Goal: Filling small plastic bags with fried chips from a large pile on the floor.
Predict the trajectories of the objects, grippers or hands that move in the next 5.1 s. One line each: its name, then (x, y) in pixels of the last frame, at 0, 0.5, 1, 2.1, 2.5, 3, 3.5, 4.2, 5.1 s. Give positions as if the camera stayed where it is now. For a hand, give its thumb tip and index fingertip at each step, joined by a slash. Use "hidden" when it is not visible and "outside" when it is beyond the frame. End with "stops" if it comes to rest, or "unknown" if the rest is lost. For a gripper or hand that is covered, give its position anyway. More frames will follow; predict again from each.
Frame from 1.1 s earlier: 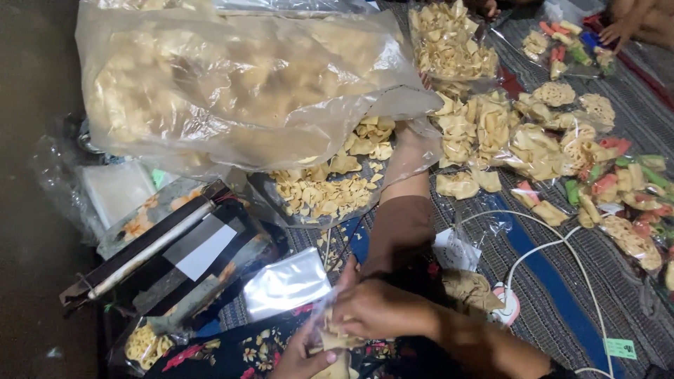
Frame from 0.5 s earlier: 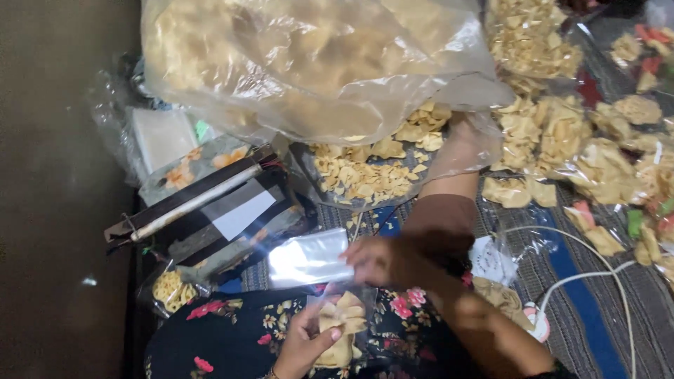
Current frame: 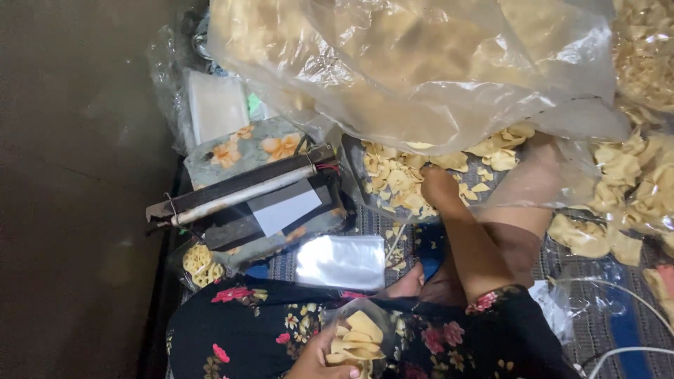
small clear plastic bag of chips: (356, 341) (339, 320) (332, 319) (363, 302) (374, 331) (359, 347) (343, 313) (343, 305) (340, 343)
handful of fried chips: hidden hidden hidden (371, 284) (384, 312) hidden hidden hidden hidden
left hand: (353, 370)/(353, 329) (340, 339)/(335, 301) (334, 333)/(328, 296) (368, 322)/(352, 266) (382, 344)/(369, 281) (370, 326)/(369, 276) (361, 324)/(347, 268) (354, 324)/(340, 270) (342, 314)/(345, 298)
right hand: (431, 182)/(422, 175) (387, 187)/(387, 168) (389, 171)/(385, 166) (393, 285)/(373, 282) (397, 306)/(392, 302) (381, 313)/(374, 303) (388, 314)/(382, 304) (391, 302)/(377, 289) (362, 310)/(361, 295)

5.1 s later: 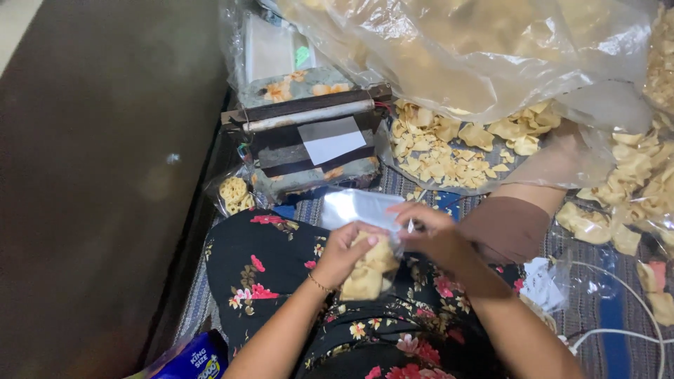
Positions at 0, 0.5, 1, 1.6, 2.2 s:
small clear plastic bag of chips: (370, 265) (377, 244) (363, 250) (365, 265) (365, 261)
left hand: (374, 241)/(378, 231) (350, 213)/(355, 203) (333, 212)/(332, 208) (361, 249)/(360, 201) (373, 264)/(378, 223)
right hand: (394, 238)/(394, 227) (408, 210)/(406, 204) (410, 221)/(410, 219) (401, 237)/(400, 224) (392, 240)/(391, 216)

